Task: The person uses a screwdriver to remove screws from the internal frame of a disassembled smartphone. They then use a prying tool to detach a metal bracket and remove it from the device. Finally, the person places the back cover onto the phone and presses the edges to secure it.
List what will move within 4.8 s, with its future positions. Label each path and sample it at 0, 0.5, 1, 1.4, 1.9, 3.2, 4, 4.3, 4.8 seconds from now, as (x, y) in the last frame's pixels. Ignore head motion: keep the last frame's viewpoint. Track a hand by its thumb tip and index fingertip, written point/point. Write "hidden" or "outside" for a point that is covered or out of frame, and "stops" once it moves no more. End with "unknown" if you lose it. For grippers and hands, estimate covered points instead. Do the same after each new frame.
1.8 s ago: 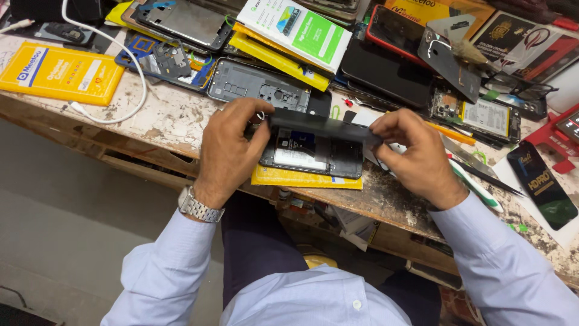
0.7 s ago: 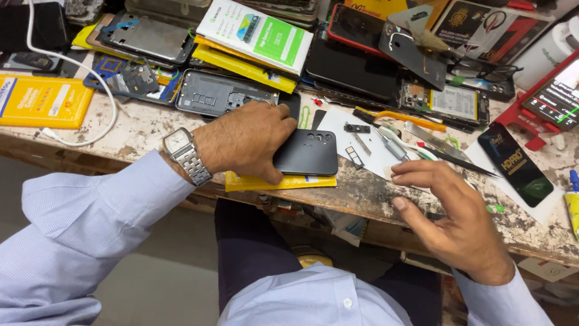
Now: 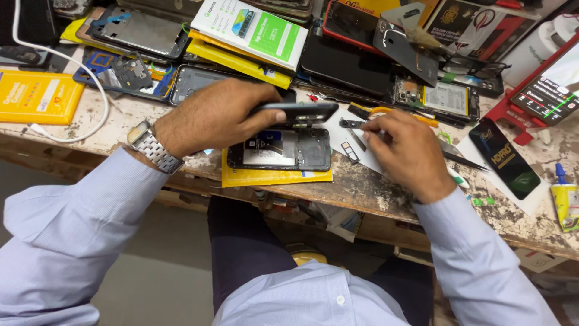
dark grey phone back cover: (294, 113) (279, 94) (283, 97) (283, 99) (276, 96) (276, 96) (277, 104) (282, 105) (279, 142)
small black bracket: (352, 124) (341, 114) (299, 126) (298, 127) (301, 124) hidden hidden hidden hidden
left hand: (279, 120)/(271, 107) (265, 97)/(264, 62) (268, 99)/(272, 68) (266, 100)/(271, 75) (288, 142)/(292, 132) (286, 141)/(301, 121) (242, 89)/(240, 85) (240, 101)/(245, 89) (248, 177)/(248, 149)
right hand: (365, 136)/(365, 129) (348, 123)/(350, 112) (316, 139)/(308, 127) (321, 140)/(307, 129) (323, 138)/(310, 126) (345, 153)/(330, 128) (314, 96)/(316, 62) (333, 102)/(330, 86) (330, 174)/(326, 154)

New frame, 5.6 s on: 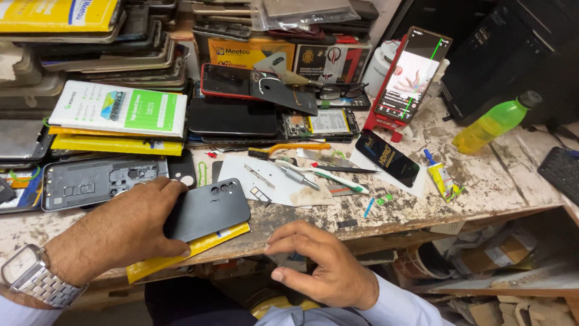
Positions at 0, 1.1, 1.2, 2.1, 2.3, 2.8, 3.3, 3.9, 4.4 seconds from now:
dark grey phone back cover: (201, 213) (195, 215) (193, 216) (196, 183) (202, 180) (211, 176) (208, 176) (201, 183) (196, 178)
opened smartphone body: hidden hidden hidden hidden hidden (201, 183) (199, 183) (189, 192) (185, 189)
left hand: (183, 250)/(179, 191) (198, 247)/(186, 190) (193, 228)/(183, 196) (208, 199)/(189, 187) (184, 211)/(186, 192) (208, 208)/(182, 155) (207, 208)/(175, 157) (202, 207)/(170, 155) (195, 202)/(169, 155)
right hand: (278, 277)/(271, 255) (275, 277)/(266, 250) (275, 276)/(265, 251) (220, 256)/(228, 193) (232, 250)/(235, 189) (243, 226)/(232, 186) (244, 218)/(233, 184) (219, 257)/(213, 197) (218, 250)/(213, 193)

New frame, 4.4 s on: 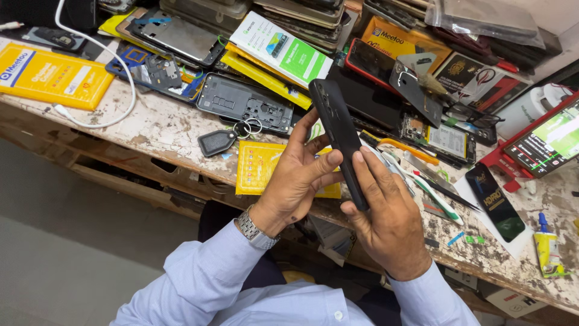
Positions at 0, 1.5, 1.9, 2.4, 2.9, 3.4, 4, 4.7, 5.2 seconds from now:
dark grey phone back cover: (341, 136) (330, 166) (338, 188) (344, 187) (399, 212) (396, 195) (394, 175) (383, 181) (383, 186)
opened smartphone body: (333, 140) (327, 167) (337, 180) (344, 179) (391, 207) (379, 192) (392, 191) (383, 202) (384, 204)
left hand: (338, 156)/(322, 106) (329, 186)/(329, 153) (336, 212)/(341, 182) (342, 208)/(344, 174) (364, 226)/(370, 188) (370, 213)/(349, 197) (383, 192)/(386, 169) (387, 192)/(385, 174) (381, 197)/(382, 177)
right hand: (338, 206)/(357, 155) (369, 186)/(374, 164) (386, 181)/(379, 171) (400, 182)/(396, 151) (491, 177)/(443, 174) (496, 151)/(433, 145) (420, 177)/(424, 160) (398, 184)/(394, 168) (392, 187)/(398, 180)

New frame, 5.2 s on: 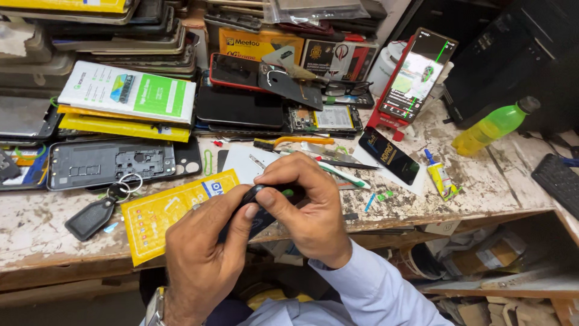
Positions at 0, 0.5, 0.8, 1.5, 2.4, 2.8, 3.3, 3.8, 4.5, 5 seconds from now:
dark grey phone back cover: (251, 197) (249, 173) (241, 181) (237, 179) (234, 192) (240, 195) (227, 194) (225, 193) (234, 194) (249, 183)
opened smartphone body: (258, 213) (250, 199) (243, 205) (245, 209) (231, 213) (243, 208) (230, 202) (229, 206) (236, 202) (249, 197)
left hand: (253, 207)/(247, 187) (231, 196)/(224, 176) (241, 200)/(230, 178) (221, 196)/(221, 176) (206, 206)/(189, 188) (231, 201)/(227, 180) (224, 200)/(220, 184) (219, 198)/(222, 180) (206, 195)/(207, 181) (170, 195)/(174, 175)
right hand: (258, 195)/(263, 184) (266, 184)/(273, 161) (264, 192)/(270, 176) (271, 189)/(271, 167) (246, 210)/(248, 188) (247, 204)/(250, 185) (235, 206)/(237, 188) (232, 200)/(238, 183) (234, 203)/(238, 179) (311, 193)/(310, 174)

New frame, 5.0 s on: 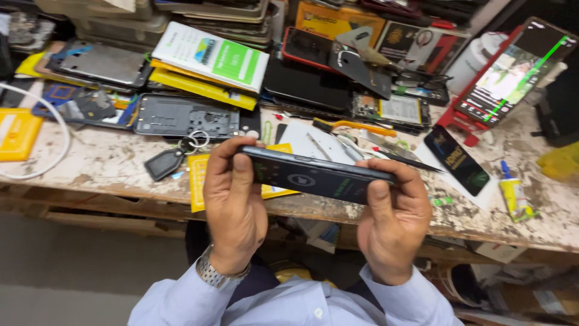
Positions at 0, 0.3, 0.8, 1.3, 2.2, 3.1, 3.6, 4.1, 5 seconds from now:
dark grey phone back cover: (317, 162) (316, 163) (341, 173) (346, 174) (345, 174) (346, 179) (338, 169) (339, 171) (344, 164)
opened smartphone body: (315, 176) (314, 177) (340, 183) (345, 184) (344, 181) (346, 182) (334, 177) (337, 177) (339, 172)
left hand: (242, 160)/(247, 142) (240, 164)/(246, 148) (317, 190)/(312, 153) (334, 183)/(342, 164) (333, 182)/(339, 164) (330, 186)/(339, 170) (316, 178)/(324, 156) (321, 182)/(325, 161) (331, 175)/(332, 160)
right hand: (379, 184)/(380, 164) (382, 181)/(382, 163) (369, 182)/(374, 164) (362, 181)/(364, 170) (353, 183)/(361, 170) (347, 184)/(357, 177) (350, 179)/(368, 156) (347, 176)/(361, 168) (348, 169)/(346, 159)

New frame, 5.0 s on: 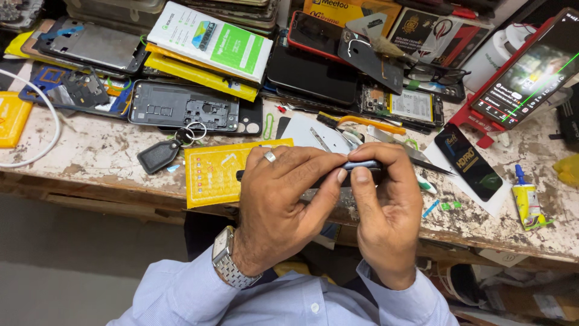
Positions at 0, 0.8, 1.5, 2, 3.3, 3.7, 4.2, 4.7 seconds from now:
dark grey phone back cover: (355, 165) (342, 148) (319, 139) (311, 148) (300, 154) (300, 159) (307, 161) (325, 149)
opened smartphone body: (349, 173) (333, 165) (313, 162) (308, 164) (296, 159) (297, 163) (304, 166) (316, 164)
left hand: (340, 176)/(342, 160) (320, 161)/(320, 146) (308, 146)/(305, 127) (297, 149)/(298, 133) (292, 160)/(282, 152) (292, 165)/(277, 152) (284, 161)/(279, 152) (300, 161)/(297, 134)
right hand: (358, 170)/(357, 158) (356, 175)/(372, 136) (343, 153)/(346, 133) (324, 155)/(335, 146) (311, 160)/(318, 151) (313, 165)/(324, 153) (304, 166)/(315, 156) (335, 159)/(340, 145)

